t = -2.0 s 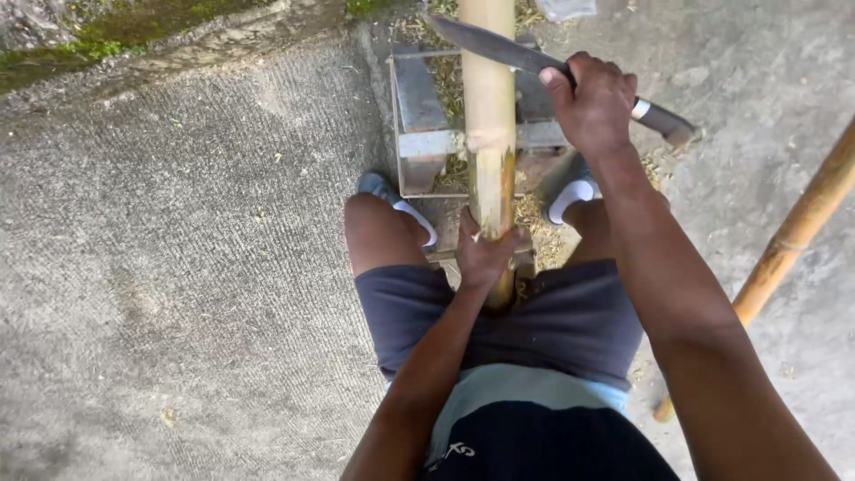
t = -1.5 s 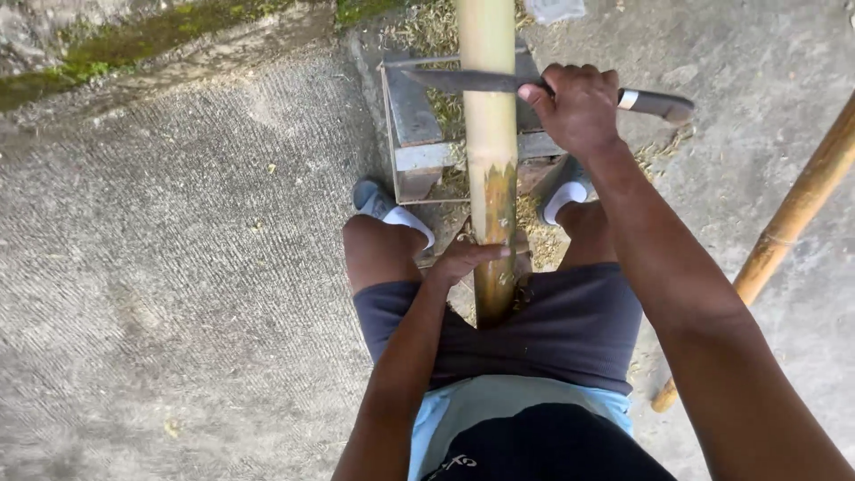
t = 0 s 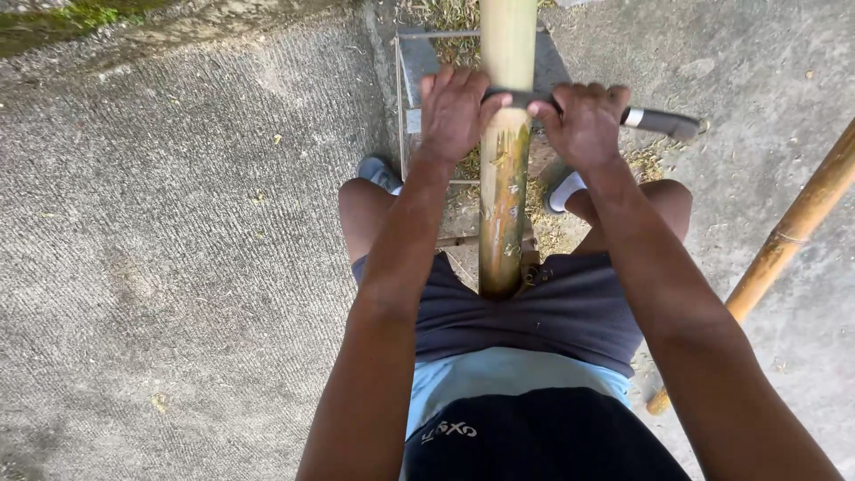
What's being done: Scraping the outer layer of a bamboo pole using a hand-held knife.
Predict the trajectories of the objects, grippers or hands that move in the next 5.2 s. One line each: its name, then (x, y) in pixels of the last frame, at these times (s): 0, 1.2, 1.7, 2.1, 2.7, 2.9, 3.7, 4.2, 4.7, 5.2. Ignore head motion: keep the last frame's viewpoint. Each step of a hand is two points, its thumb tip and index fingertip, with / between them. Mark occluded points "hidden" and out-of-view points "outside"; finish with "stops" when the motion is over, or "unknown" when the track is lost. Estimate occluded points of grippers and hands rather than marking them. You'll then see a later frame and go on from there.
long knife with dark handle: (561, 106) (543, 146) (548, 142) (555, 210) (558, 207) (560, 237) (559, 158) (559, 204) (556, 164) (556, 193)
left hand: (513, 97)/(485, 89) (495, 133)/(468, 115) (502, 138)/(471, 129) (497, 213)/(476, 201) (502, 203)/(479, 202) (505, 240)/(481, 238) (505, 160)/(481, 152) (505, 202)/(484, 194) (503, 166)/(478, 156) (510, 191)/(489, 185)
right hand: (530, 102)/(558, 114) (519, 147)/(547, 151) (518, 142)/(553, 154) (524, 213)/(554, 213) (528, 200)/(559, 215) (530, 237)/(556, 242) (528, 159)/(550, 167) (532, 205)/(554, 212) (528, 164)/(552, 174) (537, 191)/(558, 201)

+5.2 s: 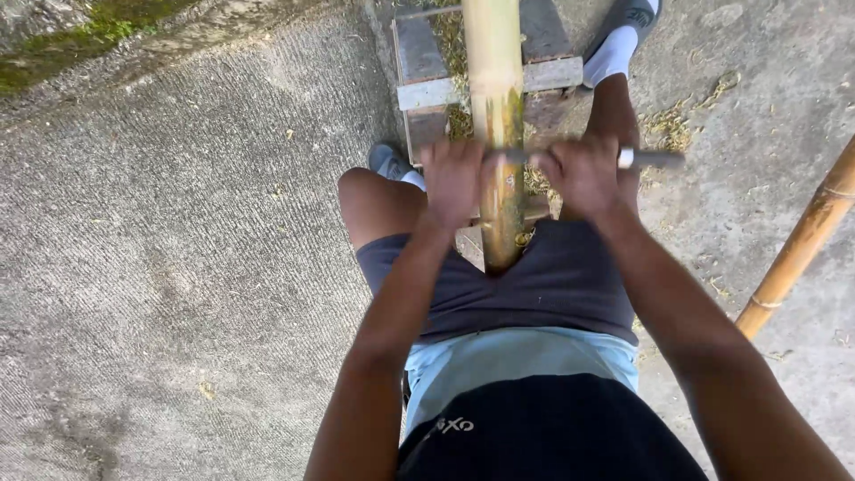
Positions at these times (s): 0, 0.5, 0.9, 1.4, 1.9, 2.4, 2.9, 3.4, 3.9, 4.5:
long knife with dark handle: (550, 158) (544, 111) (556, 210) (543, 93) (547, 184) (544, 124) (540, 144) (535, 125) (544, 157) (548, 229)
left hand: (501, 160)/(480, 156) (497, 115)/(473, 105) (506, 218)/(485, 211) (492, 96)/(470, 87) (496, 188)/(477, 184) (483, 119)/(467, 105) (481, 145)/(463, 137) (476, 126)/(458, 124) (489, 150)/(471, 145) (494, 224)/(475, 217)
right hand: (532, 159)/(556, 167) (523, 116)/(550, 122) (534, 215)/(554, 216) (524, 100)/(556, 105) (527, 188)/(550, 193) (516, 120)/(547, 133) (508, 146)/(541, 148) (501, 126)/(535, 136) (518, 156)/(547, 162) (521, 226)/(549, 229)

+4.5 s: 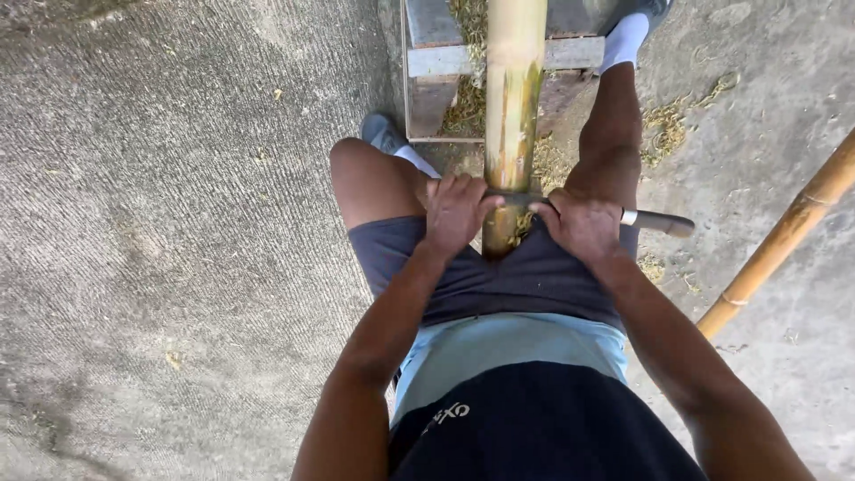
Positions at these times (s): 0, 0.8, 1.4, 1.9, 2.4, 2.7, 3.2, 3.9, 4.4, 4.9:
long knife with dark handle: (558, 207) (556, 215) (567, 71) (559, 174) (570, 72) (565, 75) (552, 203) (549, 85) (544, 208) (564, 59)
left hand: (503, 198)/(483, 189) (507, 215)/(485, 210) (524, 65)/(502, 50) (519, 173)/(495, 167) (523, 65)/(499, 54) (517, 72)/(493, 58) (509, 203)/(489, 190) (491, 82)/(472, 63) (491, 201)/(471, 189) (496, 65)/(473, 54)
right hand: (531, 202)/(558, 208) (534, 215)/(558, 218) (550, 77)/(576, 84) (541, 175)/(564, 190) (550, 71)/(575, 83) (542, 76)/(572, 85) (536, 206)/(562, 212) (520, 88)/(559, 97) (521, 209)/(550, 216) (529, 65)/(566, 68)

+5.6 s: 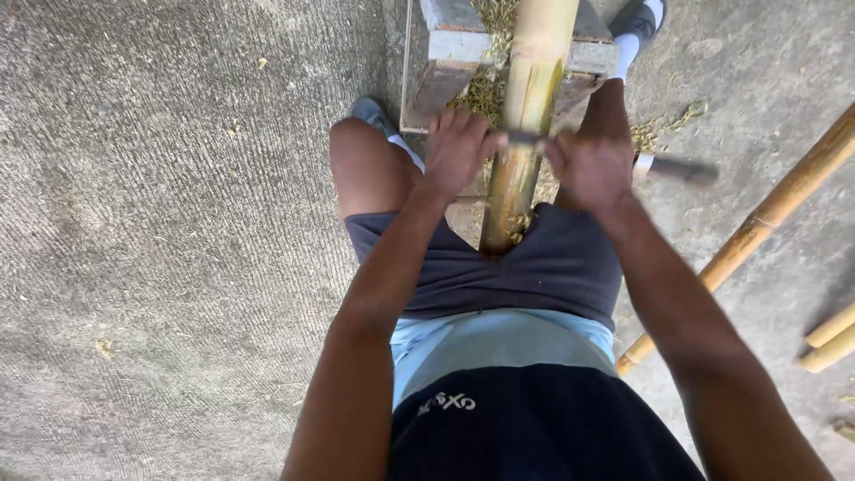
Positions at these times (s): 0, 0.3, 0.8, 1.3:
long knife with dark handle: (570, 147) (604, 45) (600, 71) (578, 143)
left hand: (506, 142)/(485, 135) (524, 51)/(502, 38) (521, 69)/(500, 58) (503, 135)/(488, 129)
right hand: (538, 147)/(564, 158) (562, 47)/(595, 43) (556, 73)/(587, 72) (541, 139)/(565, 146)

